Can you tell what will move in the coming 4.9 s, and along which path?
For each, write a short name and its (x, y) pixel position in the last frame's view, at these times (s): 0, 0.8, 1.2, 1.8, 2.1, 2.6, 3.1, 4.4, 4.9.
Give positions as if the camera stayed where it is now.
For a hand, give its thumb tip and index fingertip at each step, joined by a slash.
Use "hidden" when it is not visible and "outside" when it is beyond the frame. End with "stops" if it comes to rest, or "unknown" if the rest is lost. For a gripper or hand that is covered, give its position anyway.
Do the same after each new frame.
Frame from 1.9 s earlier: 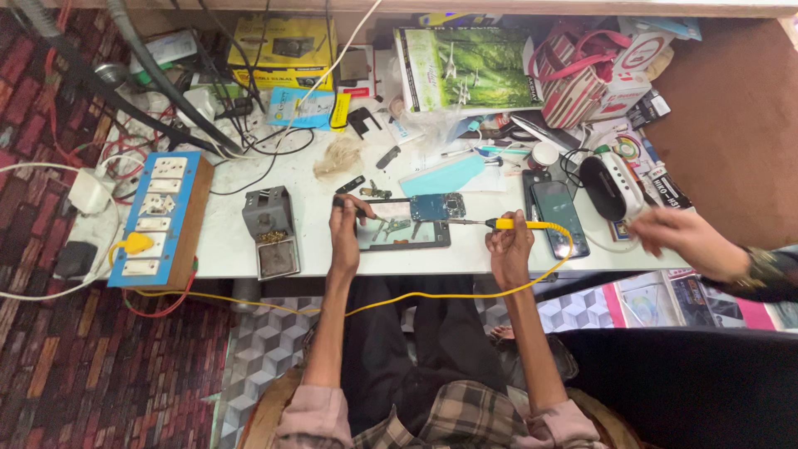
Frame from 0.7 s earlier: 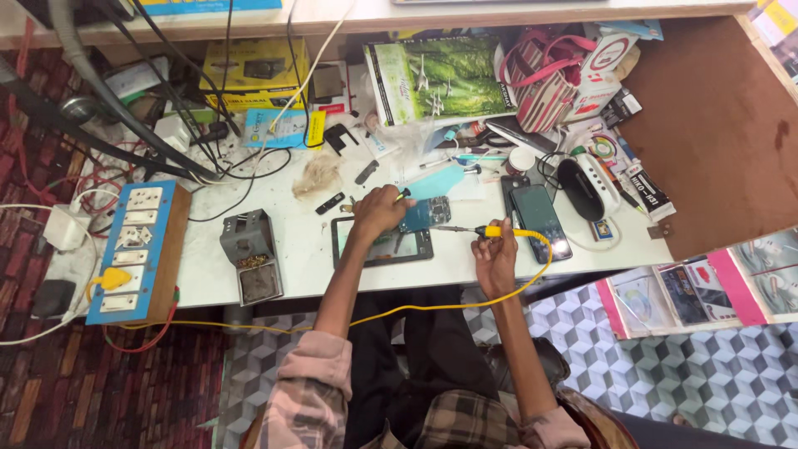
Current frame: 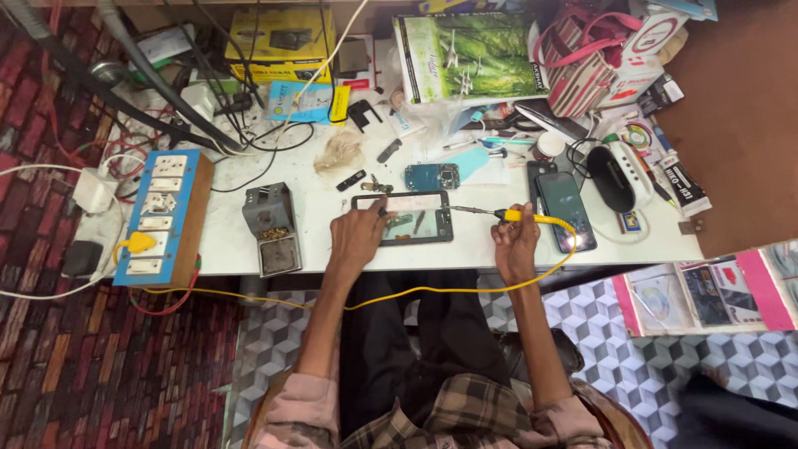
yellow soldering iron: (511, 216) (502, 213) (500, 215) (496, 217) (479, 219) (474, 219) (484, 221) stops
small black and green screwdriver: (380, 210) (353, 198) (364, 198) (349, 205) (346, 207) (354, 207) (364, 205) (375, 209) (374, 204)
left hand: (391, 212)/(384, 197) (332, 185)/(342, 174) (343, 187)/(357, 184) (328, 195)/(338, 193) (328, 202)/(337, 198) (339, 200)/(351, 197) (349, 200)/(360, 197) (375, 201)/(369, 180) (379, 204)/(362, 177)
right hand: (533, 207)/(513, 210) (523, 206)/(504, 211) (521, 207)/(502, 212) (514, 214)/(496, 212) (492, 212)/(481, 214) (486, 211)/(478, 214) (500, 214)/(488, 216) (500, 209)/(492, 219) (495, 207)/(490, 218)

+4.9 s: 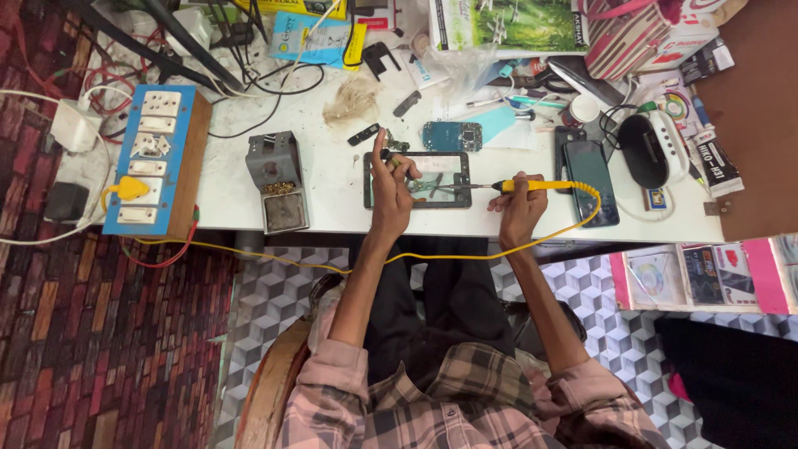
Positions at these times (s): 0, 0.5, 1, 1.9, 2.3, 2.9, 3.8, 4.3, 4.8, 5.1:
left hand: (401, 163)/(384, 132) (394, 173)/(384, 127) (396, 164)/(380, 132) (395, 165)/(391, 143) (390, 163)/(387, 143) (393, 161)/(391, 155) stops

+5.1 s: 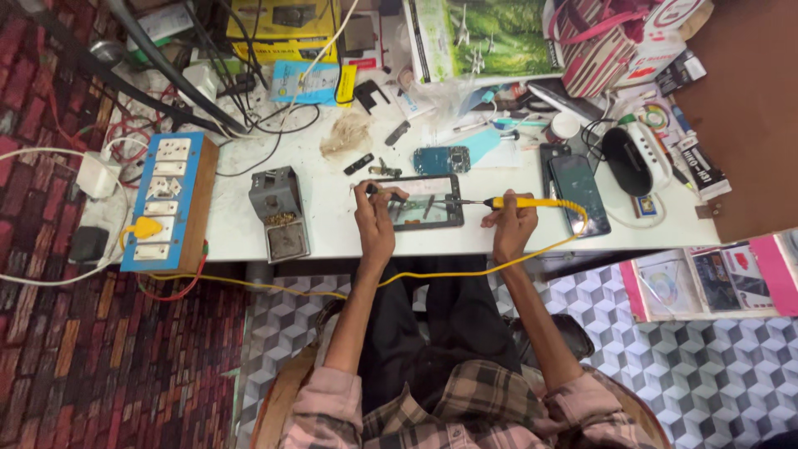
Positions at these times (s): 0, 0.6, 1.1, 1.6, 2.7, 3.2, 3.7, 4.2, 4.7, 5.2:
yellow soldering iron: (499, 202) (497, 206) (494, 207) (492, 211) (480, 195) (468, 187) (468, 178) (477, 181) (471, 183) (472, 191)
right hand: (510, 194)/(503, 203) (509, 195)/(503, 204) (507, 195)/(501, 205) (500, 198)/(497, 209) (466, 188)/(476, 192) (451, 179)/(464, 194) (453, 176)/(461, 178) (458, 177)/(467, 184) (457, 186)/(460, 183) (454, 188)/(470, 193)

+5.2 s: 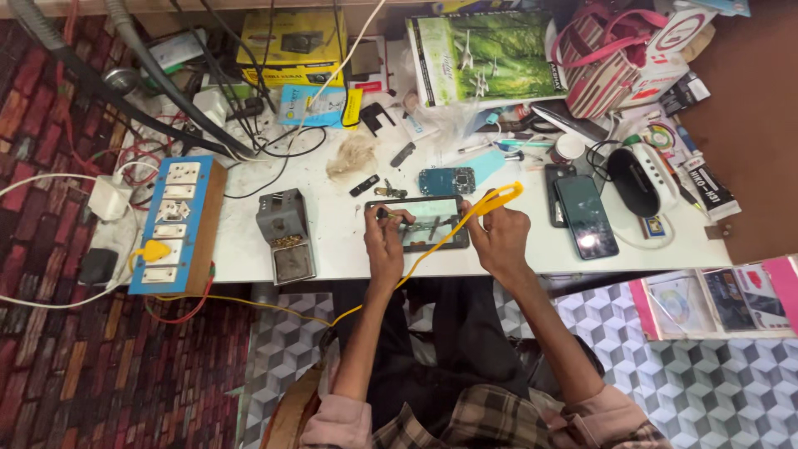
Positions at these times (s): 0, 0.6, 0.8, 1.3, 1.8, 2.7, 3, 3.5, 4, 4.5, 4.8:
yellow soldering iron: (480, 208) (503, 220) (524, 220) (507, 230) (506, 232) (501, 232) (495, 225) (466, 215) (455, 199) (463, 198) (512, 209)
right hand: (462, 205)/(478, 211) (496, 214)/(500, 213) (526, 222)/(526, 219) (520, 217)/(516, 229) (519, 219)/(512, 231) (509, 218)/(507, 230) (487, 213)/(491, 226) (453, 210)/(463, 218) (439, 191)/(455, 210) (450, 195)/(462, 204) (518, 199)/(516, 206)

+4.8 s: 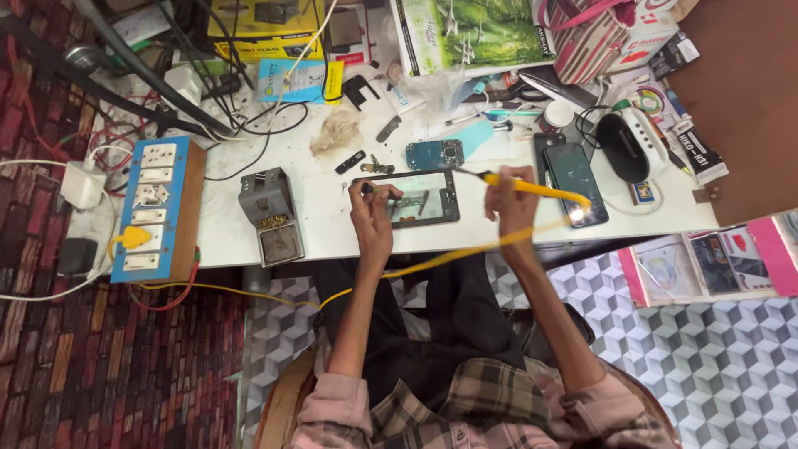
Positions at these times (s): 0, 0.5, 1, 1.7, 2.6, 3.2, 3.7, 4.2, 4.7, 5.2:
yellow soldering iron: (497, 181) (504, 198) (498, 201) (494, 199) (495, 202) (500, 202) (493, 201) stops
right hand: (504, 171)/(502, 178) (517, 184)/(511, 198) (512, 187)/(504, 198) (507, 184)/(496, 196) (508, 184)/(499, 198) (513, 185)/(503, 194) (506, 185)/(498, 194) (504, 187)/(496, 197) (508, 189)/(497, 201) (506, 182)/(500, 193)

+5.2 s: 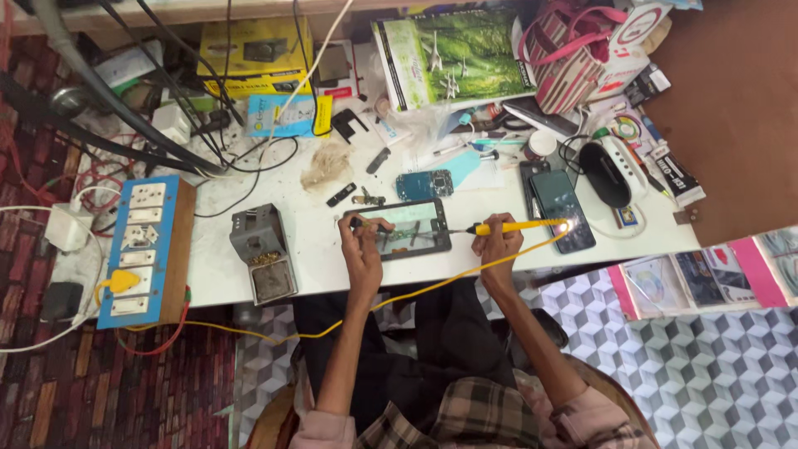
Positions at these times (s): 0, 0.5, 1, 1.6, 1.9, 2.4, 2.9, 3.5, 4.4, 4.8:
yellow soldering iron: (484, 229) (495, 225) (501, 226) (514, 229) (516, 235) (494, 236) (496, 230) stops
right hand: (495, 216)/(489, 227) (507, 213)/(497, 222) (515, 220)/(502, 220) (511, 229)/(516, 226) (505, 231)/(509, 229) (495, 229)/(496, 236) (514, 215)/(504, 227) (500, 212)/(492, 224) stops

